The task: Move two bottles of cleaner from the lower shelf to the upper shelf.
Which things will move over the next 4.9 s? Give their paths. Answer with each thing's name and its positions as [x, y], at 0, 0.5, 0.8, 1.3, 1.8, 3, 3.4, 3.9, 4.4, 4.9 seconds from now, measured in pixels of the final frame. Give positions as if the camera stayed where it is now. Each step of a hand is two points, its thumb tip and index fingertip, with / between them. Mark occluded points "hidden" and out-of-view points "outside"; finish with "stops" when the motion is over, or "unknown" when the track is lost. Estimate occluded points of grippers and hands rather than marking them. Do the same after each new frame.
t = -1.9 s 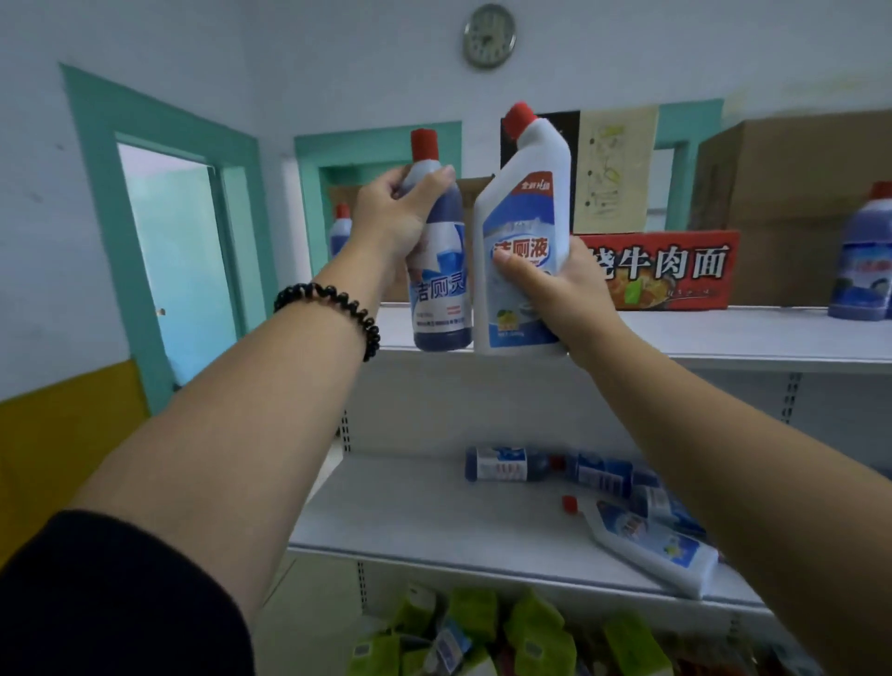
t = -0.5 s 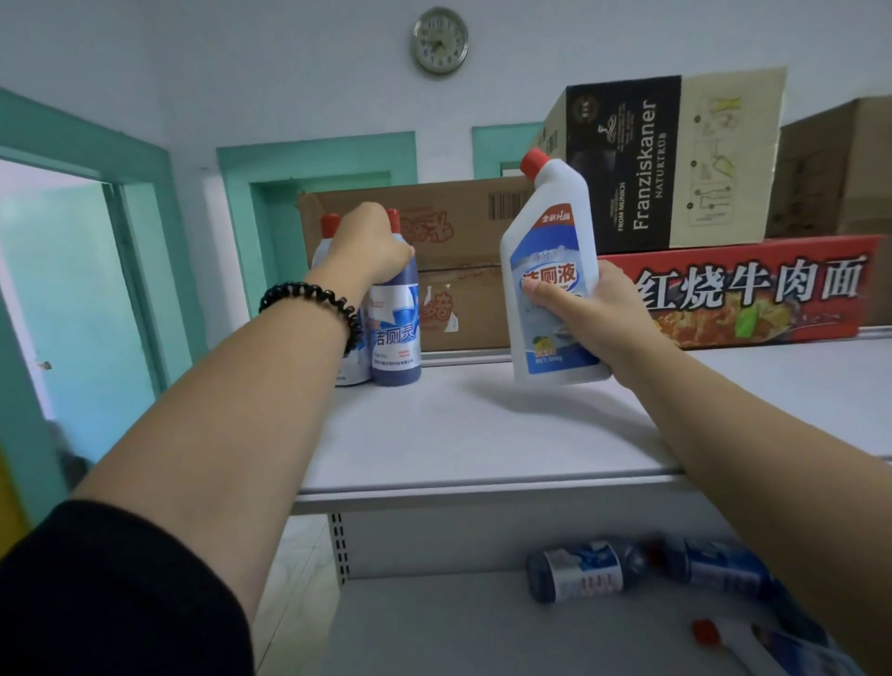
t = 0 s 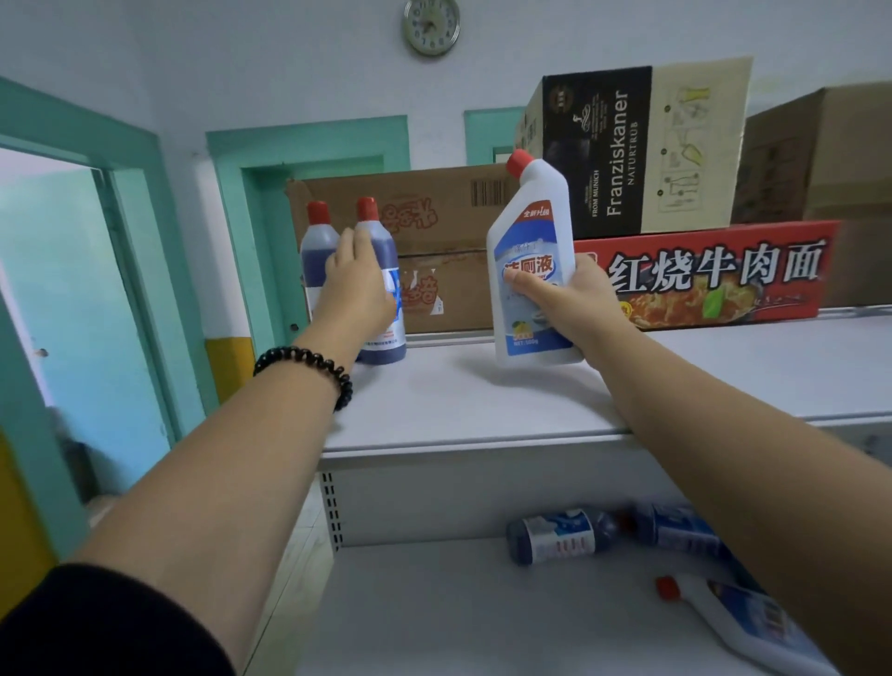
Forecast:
white angled-neck cleaner bottle: [532, 269] [830, 270] outside hidden outside outside outside outside outside outside
left hand: [387, 296]/[358, 228] [618, 391]/[546, 373] outside/[842, 408] outside outside outside outside outside outside outside
right hand: [506, 268]/[536, 258] [721, 281]/[756, 249] outside outside outside outside outside outside outside outside

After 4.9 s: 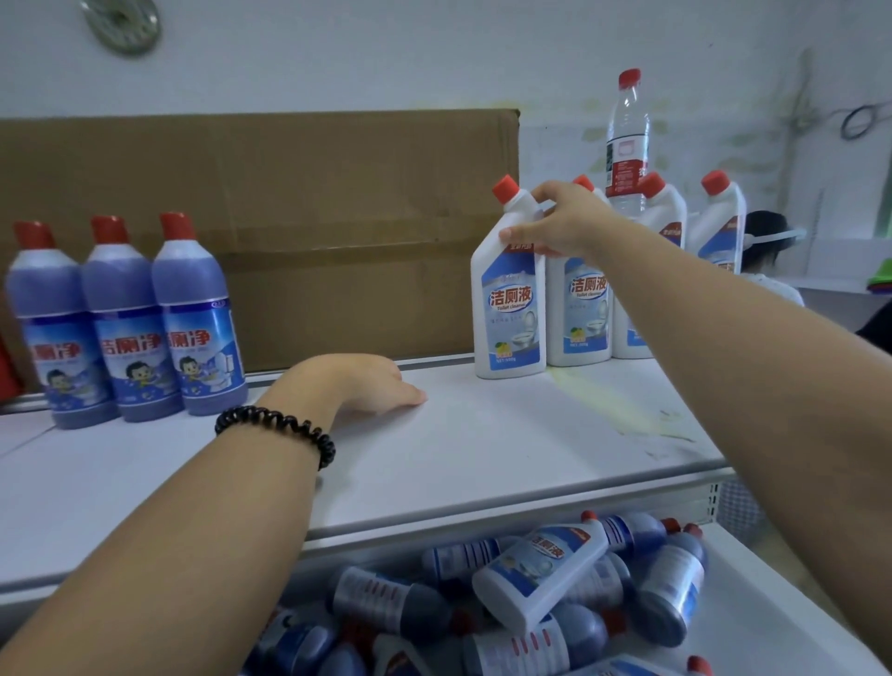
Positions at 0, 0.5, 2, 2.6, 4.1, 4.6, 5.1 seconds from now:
white angled-neck cleaner bottle: [509, 289] [513, 287] [493, 330] hidden hidden hidden hidden
left hand: [423, 388]/[397, 395] [423, 387]/[397, 397] outside unknown
right hand: [498, 232]/[524, 202] [504, 231]/[530, 199] outside outside outside outside outside

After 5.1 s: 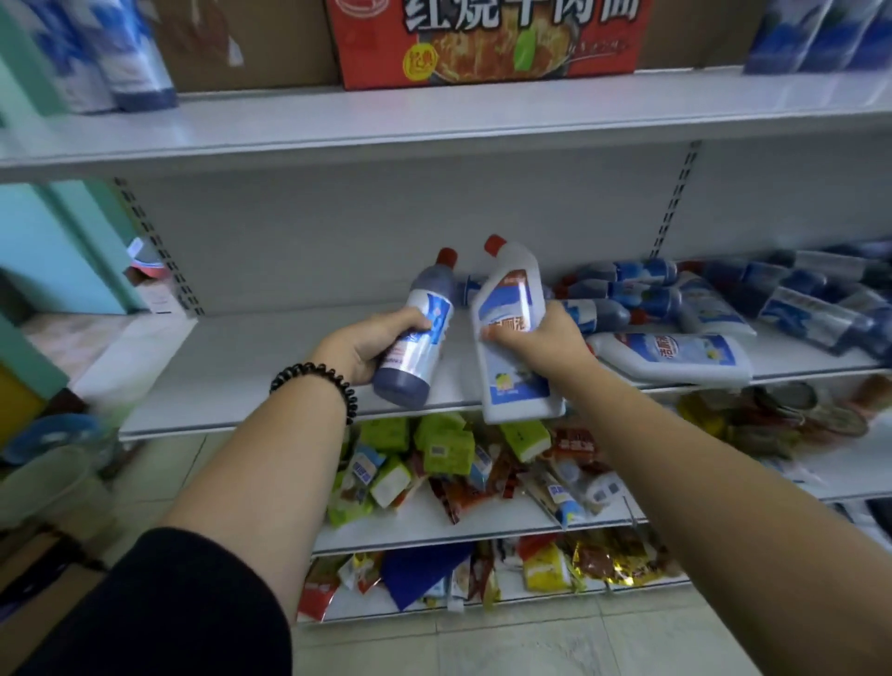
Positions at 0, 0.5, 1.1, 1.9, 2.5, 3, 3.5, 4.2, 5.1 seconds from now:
dark blue cleaner bottle with white label: [420, 334] [513, 265] outside outside outside outside outside outside [189, 33]
white angled-neck cleaner bottle: [511, 339] [671, 282] hidden outside outside outside outside outside outside
left hand: [436, 324]/[438, 338] [537, 259]/[566, 266] outside outside outside outside outside outside [320, 91]/[324, 101]
right hand: [482, 331]/[508, 322] [620, 272]/[637, 239] unknown

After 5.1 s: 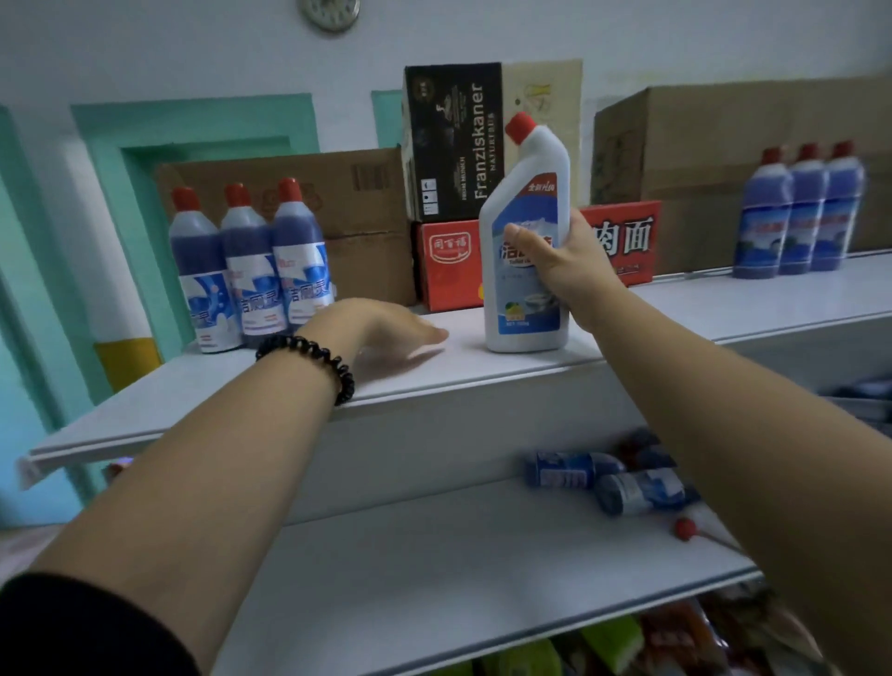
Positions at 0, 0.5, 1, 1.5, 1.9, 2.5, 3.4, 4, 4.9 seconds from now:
white angled-neck cleaner bottle: [525, 247] outside outside outside outside outside outside outside outside
left hand: [449, 328]/[433, 329] [768, 301]/[719, 302] outside outside outside outside outside/[879, 266] outside/[879, 258] outside
right hand: [503, 225]/[524, 209] outside outside outside outside outside outside outside outside

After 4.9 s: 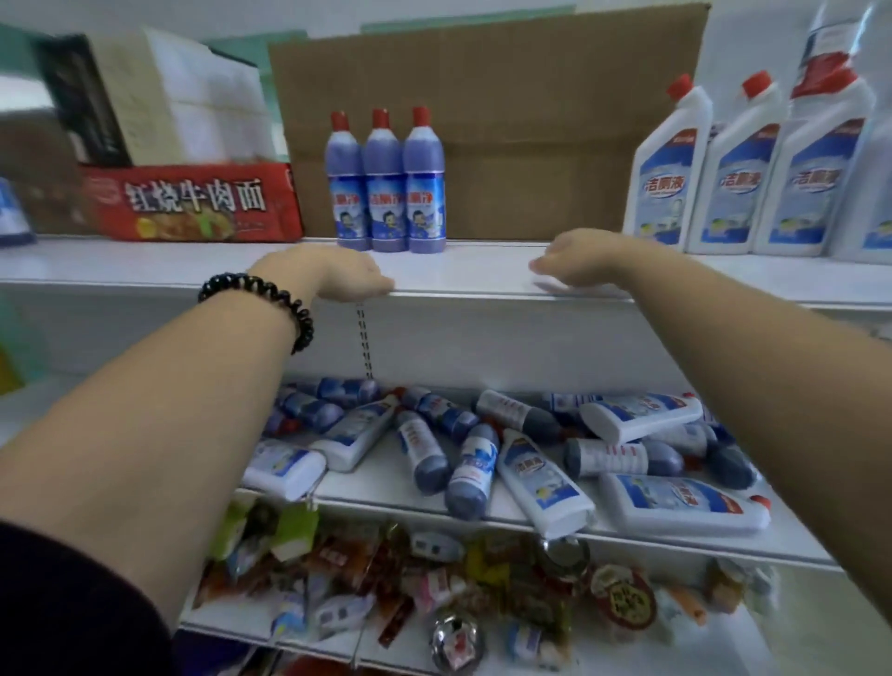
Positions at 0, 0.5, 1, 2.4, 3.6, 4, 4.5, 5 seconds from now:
purple cleaner bottle with cartoon label: hidden [219, 389] [219, 389] [219, 390] [118, 401] [92, 399] outside outside
dark blue cleaner bottle with white label: hidden [230, 417] [230, 417] [233, 416] [147, 408] [130, 399] [43, 418] outside
left hand: [393, 278]/[376, 277] [131, 378]/[127, 357] [72, 416]/[67, 402] [206, 403]/[219, 380] [144, 392]/[152, 402] [123, 378]/[124, 400] [14, 390]/[37, 410] outside
right hand: [531, 257]/[554, 263] [223, 350]/[245, 336] [228, 402]/[240, 400] [246, 433]/[256, 404] [149, 399]/[163, 406] [134, 378]/[159, 391] [56, 396]/[90, 406] outside

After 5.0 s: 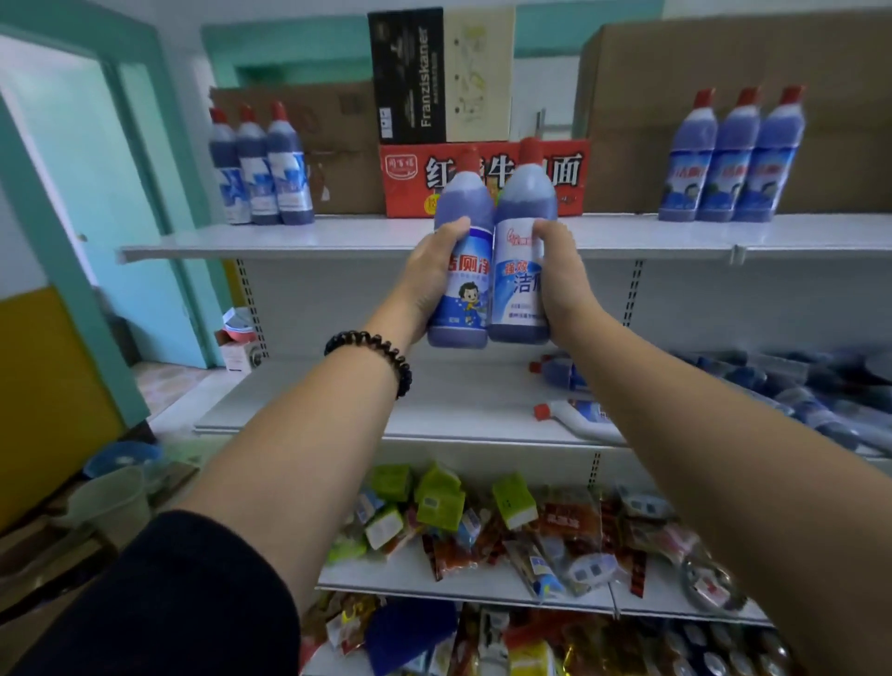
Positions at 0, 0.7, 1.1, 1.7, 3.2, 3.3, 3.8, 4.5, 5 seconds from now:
purple cleaner bottle with cartoon label: [461, 258] [282, 172] [266, 162] [278, 179] [269, 178] [271, 176] [377, 193] [696, 186] [817, 129]
dark blue cleaner bottle with white label: [524, 251] [316, 154] [307, 151] [329, 174] [333, 181] [333, 181] [333, 181] [333, 181] hidden
left hand: [476, 222]/[485, 246] [266, 132]/[285, 156] [252, 130]/[258, 142] [274, 149]/[276, 160] [253, 145]/[266, 163] [249, 142]/[271, 162] [358, 152]/[381, 180] [771, 132]/[741, 163] outside/[857, 115]
right hand: [528, 229]/[509, 240] [286, 131]/[321, 140] [284, 136]/[311, 139] [306, 172]/[331, 164] [338, 236]/[355, 241] [346, 239]/[360, 243] [462, 266]/[477, 254] outside outside

